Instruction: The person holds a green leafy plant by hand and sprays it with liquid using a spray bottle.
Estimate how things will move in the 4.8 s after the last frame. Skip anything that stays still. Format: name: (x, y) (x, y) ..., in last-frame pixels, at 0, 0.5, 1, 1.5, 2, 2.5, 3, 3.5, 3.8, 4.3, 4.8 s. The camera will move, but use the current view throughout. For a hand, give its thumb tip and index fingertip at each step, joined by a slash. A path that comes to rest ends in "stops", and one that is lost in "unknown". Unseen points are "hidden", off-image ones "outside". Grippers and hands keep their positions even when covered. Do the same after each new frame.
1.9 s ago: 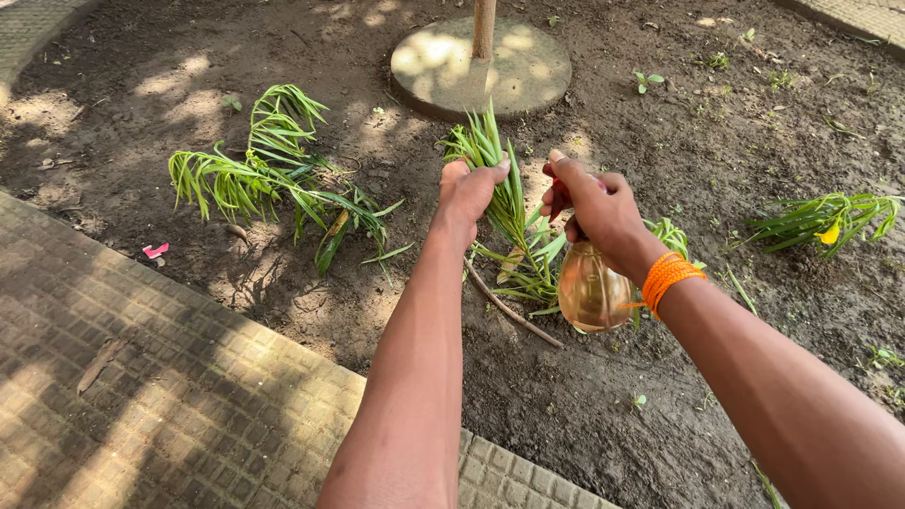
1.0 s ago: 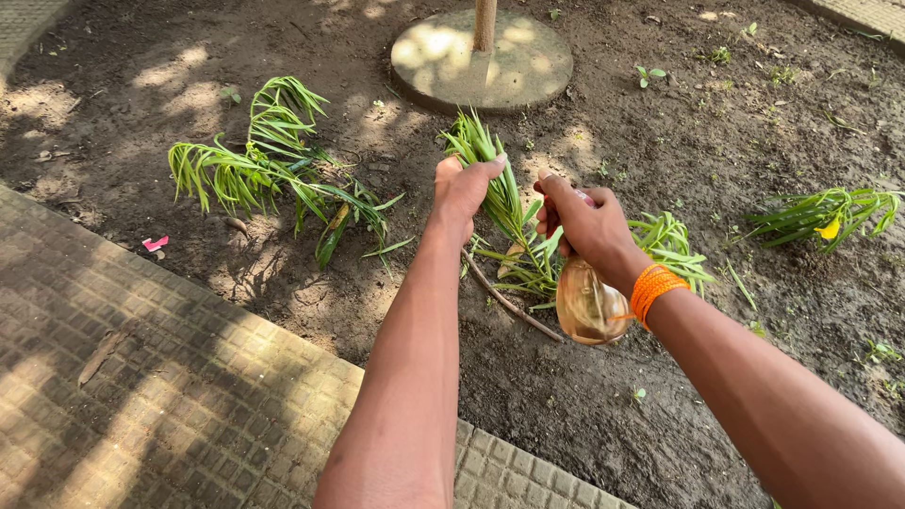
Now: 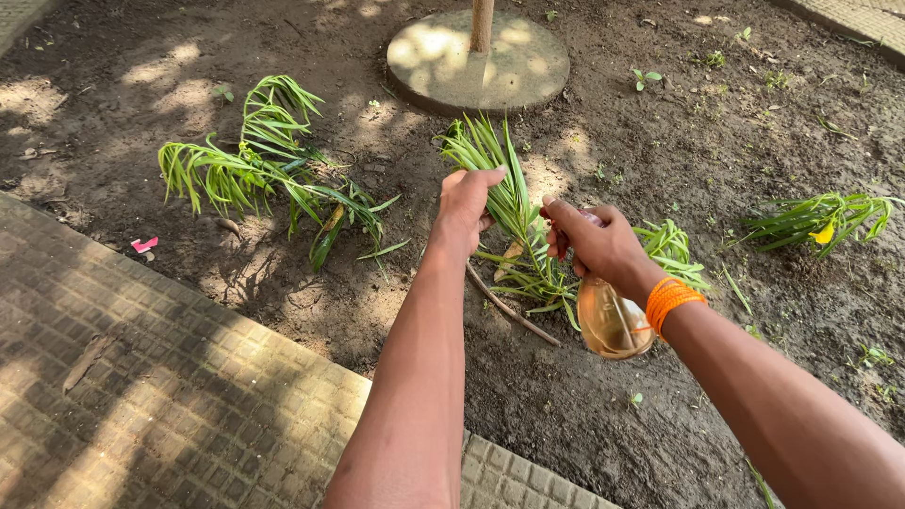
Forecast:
amber spray bottle: (609, 304) (596, 300) (603, 297) (605, 296) (623, 305) (631, 310) (634, 316) (635, 315) (628, 323) (623, 314) (623, 302)
green leafy plant stem: (501, 185) (502, 186) (505, 187) (508, 188) (507, 191) (518, 209) (512, 205) (517, 208) stops
left hand: (502, 171)/(499, 174) (501, 171)/(502, 171) (496, 165)/(499, 172) (496, 165)/(499, 170) (493, 170)/(496, 171) (513, 207)/(482, 242) (538, 249)/(517, 255) (532, 224)/(537, 230) (523, 207)/(539, 219) stops
right hand: (549, 202)/(549, 237) (538, 197)/(532, 224) (528, 200)/(539, 245) (541, 195)/(549, 237) (555, 203)/(564, 245) (567, 212)/(575, 249) (581, 216)/(585, 245) (581, 219)/(585, 258) (564, 229)/(568, 264) (564, 224)/(570, 261) (572, 198)/(573, 236)

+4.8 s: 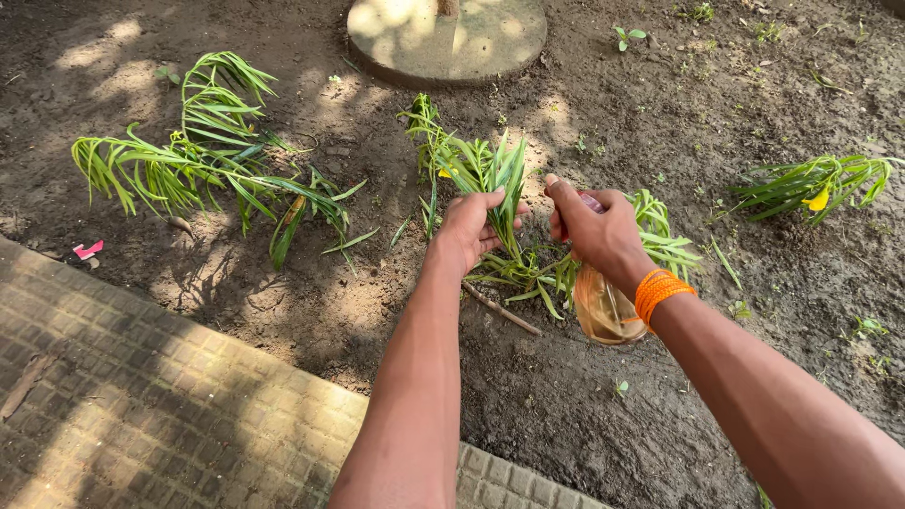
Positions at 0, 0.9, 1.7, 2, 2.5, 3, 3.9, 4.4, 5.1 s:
amber spray bottle: (607, 293) (609, 287) (603, 286) (599, 287) (620, 311) (629, 330) (620, 343) (625, 345) (614, 332)
green leafy plant stem: (495, 191) (488, 182) (484, 176) (480, 176) (515, 198) (507, 196) stops
left hand: (502, 194)/(518, 199) (508, 194)/(491, 195) (501, 184)/(480, 185) (496, 181)/(478, 177) (500, 190)/(493, 207) (516, 232)/(515, 225) (538, 308)/(512, 280) (520, 260)/(514, 261) (519, 244)/(511, 244)
right hand: (549, 180)/(553, 221) (549, 168)/(554, 216) (544, 166)/(550, 213) (544, 166)/(547, 212) (546, 201)/(558, 247) (555, 225)/(563, 266) (550, 238)/(563, 280) (557, 239)/(564, 282) (552, 226)/(559, 265)

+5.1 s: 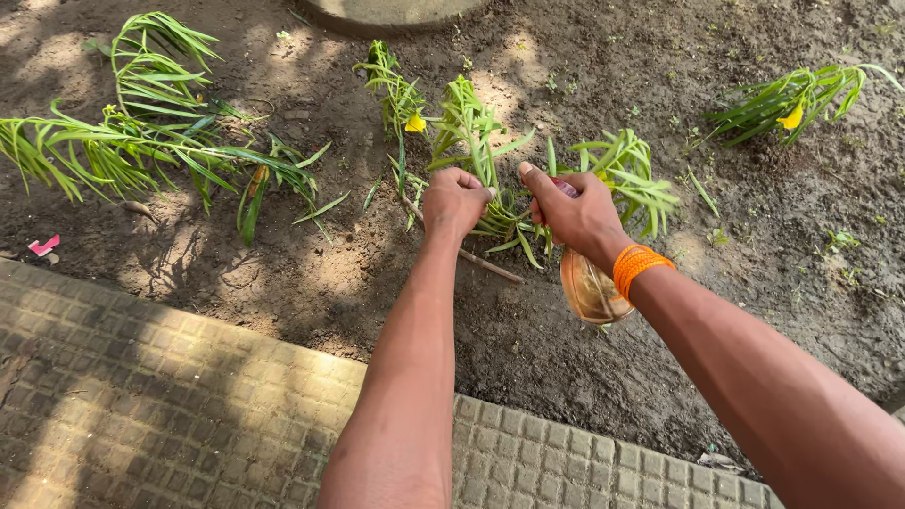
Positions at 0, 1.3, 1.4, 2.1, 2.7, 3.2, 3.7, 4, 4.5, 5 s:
amber spray bottle: (594, 274) (597, 281) (593, 280) (600, 269) (648, 216) (725, 218) (695, 224) (695, 222) (693, 216) (689, 217)
leafy plant stem with yellow flower: (619, 177) (619, 177) (619, 177) (619, 177) (619, 177) (619, 177) (657, 139) (664, 126) (654, 112) (656, 70)
left hand: (491, 192)/(483, 192) (502, 185)/(497, 178) (501, 184)/(499, 180) (456, 143)/(457, 151) (546, 163)/(539, 137) (550, 211)/(541, 161) (570, 190)/(542, 130) (569, 178)/(544, 119) (575, 168)/(550, 116) (564, 122)/(557, 94)
right hand: (523, 167)/(533, 209) (526, 174)/(539, 221) (529, 173)/(531, 205) (557, 149)/(558, 192) (617, 69)/(610, 130) (711, 70)/(687, 111) (697, 87)/(674, 130) (701, 85)/(676, 132) (701, 72)/(674, 123) (692, 74)/(666, 117)

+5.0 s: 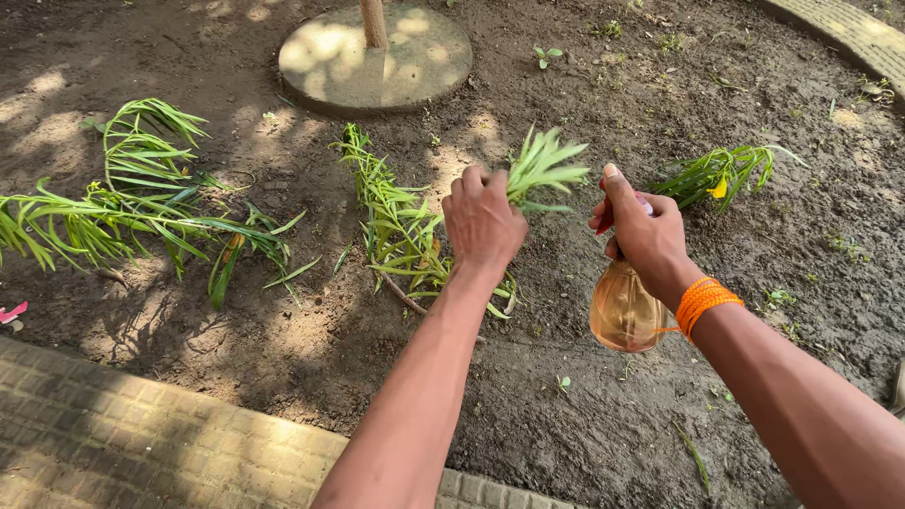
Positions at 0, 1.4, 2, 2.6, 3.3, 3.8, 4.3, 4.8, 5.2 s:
amber spray bottle: (626, 296) (578, 286) (550, 278) (557, 277) (553, 293) (550, 294) (547, 292) (559, 303) (558, 299)
leafy plant stem with yellow flower: (527, 178) (465, 184) (454, 194) (447, 197) (433, 203) stops
left hand: (511, 208)/(503, 184) (485, 159)/(486, 145) (474, 151)/(482, 146) (462, 146)/(476, 146) (377, 121)/(462, 146) (377, 117)/(455, 141) (460, 141)/(470, 156) (430, 143)/(458, 154) (428, 143)/(458, 155)
right hand: (610, 170)/(597, 205) (524, 146)/(521, 197) (504, 140)/(493, 187) (500, 138)/(497, 194) (473, 161)/(488, 222) (474, 162)/(489, 218) (482, 155)/(489, 211) (477, 180)/(488, 232) (478, 169)/(493, 223)

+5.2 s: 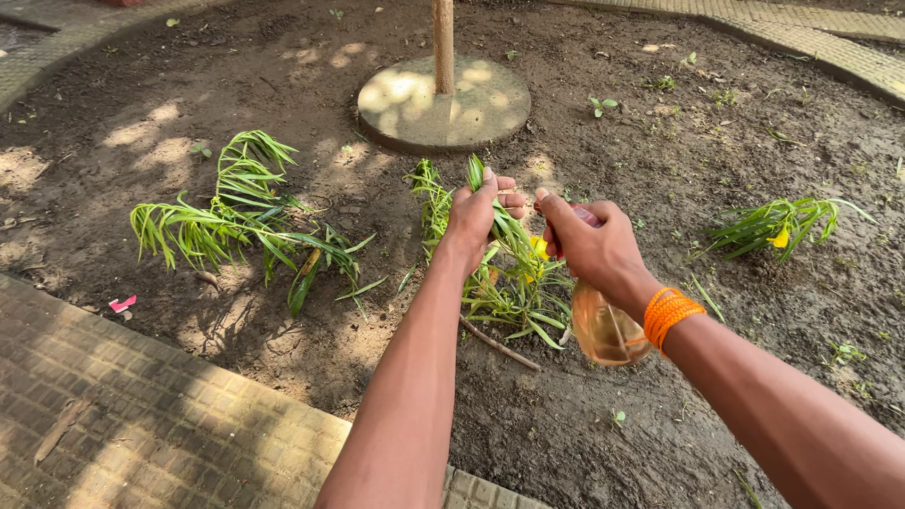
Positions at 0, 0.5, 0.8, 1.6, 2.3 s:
amber spray bottle: (608, 311) (612, 311) (614, 312) (614, 321) (631, 331)
right hand: (539, 193)/(548, 242) (543, 197)/(552, 242) (545, 200)/(555, 248) (535, 217)/(549, 261) (556, 219)/(571, 266)

